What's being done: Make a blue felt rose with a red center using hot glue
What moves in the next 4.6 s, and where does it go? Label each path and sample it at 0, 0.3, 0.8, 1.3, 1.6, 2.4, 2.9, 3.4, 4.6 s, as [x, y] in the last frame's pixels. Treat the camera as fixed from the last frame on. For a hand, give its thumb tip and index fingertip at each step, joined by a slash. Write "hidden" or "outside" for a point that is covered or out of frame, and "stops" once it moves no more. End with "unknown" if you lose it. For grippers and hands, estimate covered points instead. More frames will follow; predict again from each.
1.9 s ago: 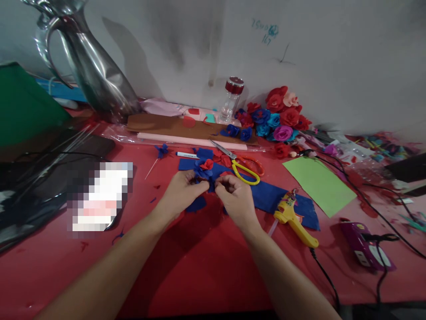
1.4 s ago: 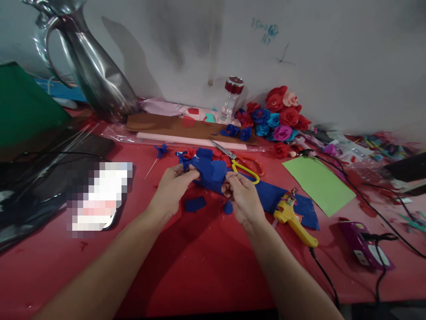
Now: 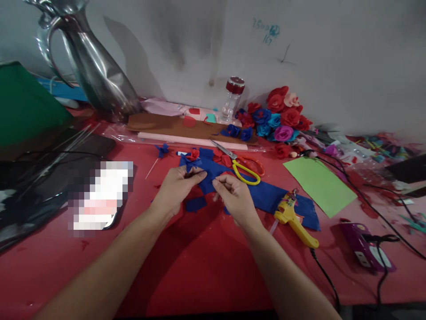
blue rose with red center: [192, 159] [196, 161] [198, 162] [199, 162] [205, 166] [193, 158] [192, 158] [191, 159] [199, 164]
left hand: [213, 173]/[204, 178] [214, 177]/[208, 177] [216, 181]/[212, 176] [216, 179]/[214, 176] [219, 185]/[216, 180] [211, 177]/[206, 176] [212, 176]/[205, 174] [209, 175]/[204, 174] [217, 180]/[216, 180]

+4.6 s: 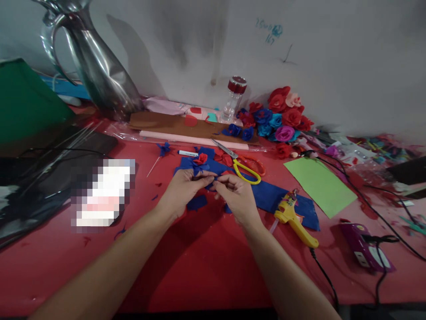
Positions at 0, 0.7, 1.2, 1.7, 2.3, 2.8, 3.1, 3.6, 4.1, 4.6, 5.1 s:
blue rose with red center: [201, 163] [202, 163] [202, 163] [203, 163] [203, 164] [205, 165] [207, 170] [205, 168] stops
left hand: [219, 179]/[217, 179] [219, 178]/[216, 178] [219, 178]/[215, 177] [219, 178]/[216, 178] [216, 179]/[215, 177] [217, 181]/[218, 178] [210, 183]/[208, 187] [213, 180]/[211, 183] [210, 181]/[206, 187] [211, 177]/[206, 183] [212, 178]/[208, 183]

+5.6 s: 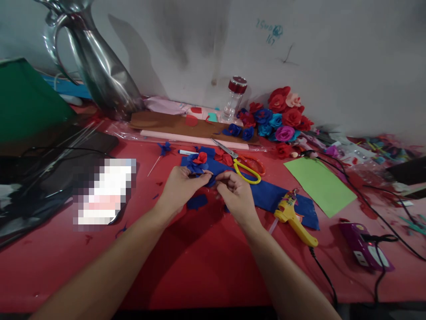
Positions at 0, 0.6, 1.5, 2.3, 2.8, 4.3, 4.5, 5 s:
blue rose with red center: [198, 163] [200, 163] [200, 162] [194, 157] [202, 160] [192, 155] stops
blue felt petal: [212, 180] [213, 180] [212, 180] [211, 178] [213, 180] [211, 175] [212, 174] [211, 170]
left hand: [213, 174]/[211, 176] [214, 176]/[214, 177] [213, 175]/[212, 177] [205, 171]/[204, 168] [217, 173]/[215, 174] [209, 167]/[204, 171] stops
right hand: [217, 185]/[216, 183] [216, 182]/[215, 183] [219, 183]/[217, 182] [219, 180]/[219, 181] [219, 181]/[219, 182] [221, 176]/[218, 179] [227, 180]/[222, 180] [216, 188]/[207, 190]

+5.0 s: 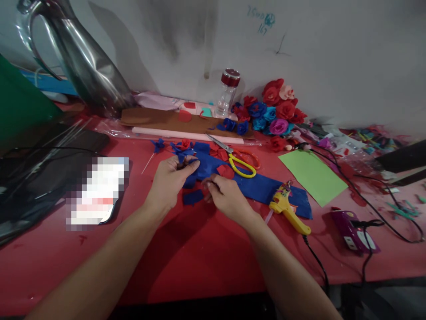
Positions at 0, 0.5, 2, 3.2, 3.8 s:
blue rose with red center: [184, 149] [210, 166] [223, 178] [221, 179] [218, 183]
blue felt petal: [206, 165] [221, 192] [221, 203] [210, 206] [210, 207]
yellow hot glue gun: [285, 206] [285, 206] [355, 222] [247, 229] [242, 225]
left hand: [203, 162]/[197, 165] [221, 186]/[215, 184] [217, 199]/[217, 198] [211, 201]/[211, 197] [209, 204]/[210, 197]
right hand: [212, 184]/[203, 186] [241, 165]/[232, 163] [330, 215]/[317, 212] [234, 238]/[235, 238] [231, 233]/[232, 234]

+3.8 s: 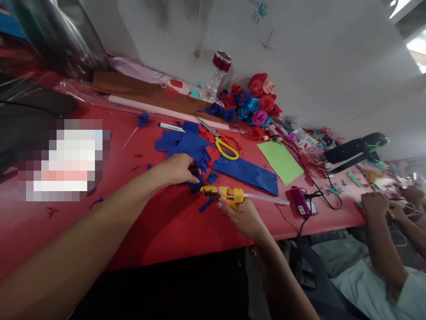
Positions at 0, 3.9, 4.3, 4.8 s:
blue rose with red center: [204, 162] hidden [198, 137] [200, 150]
blue felt petal: [196, 184] [205, 158] [207, 147] [220, 135]
yellow hot glue gun: [226, 194] [275, 160] stops
right hand: [216, 202]/[216, 205] [199, 159]/[194, 158] [210, 147]/[206, 150] [223, 133]/[222, 136]

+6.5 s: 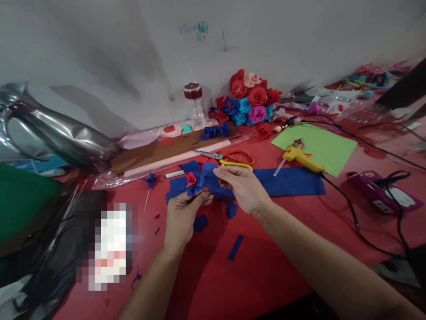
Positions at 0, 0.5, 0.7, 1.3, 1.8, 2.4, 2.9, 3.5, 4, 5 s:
blue felt petal: [211, 176] [207, 178] [207, 178] [206, 180] [205, 180] [206, 181] [211, 184] [209, 183] [204, 184] [207, 180]
left hand: [211, 191]/[207, 191] [209, 193]/[208, 193] [207, 193]/[206, 193] [202, 193]/[205, 189] [201, 192]/[203, 188] [200, 194]/[203, 188] [202, 195]/[206, 188] [200, 195]/[204, 189] [200, 194]/[203, 191] [205, 196]/[208, 197]
right hand: [211, 171]/[213, 175] [206, 176]/[205, 178] [207, 176]/[208, 178] [203, 181]/[205, 182] [203, 184]/[205, 185] [204, 191]/[204, 190] [195, 195]/[204, 194] [194, 196]/[200, 193] [205, 185]/[205, 181] [202, 194]/[205, 195]

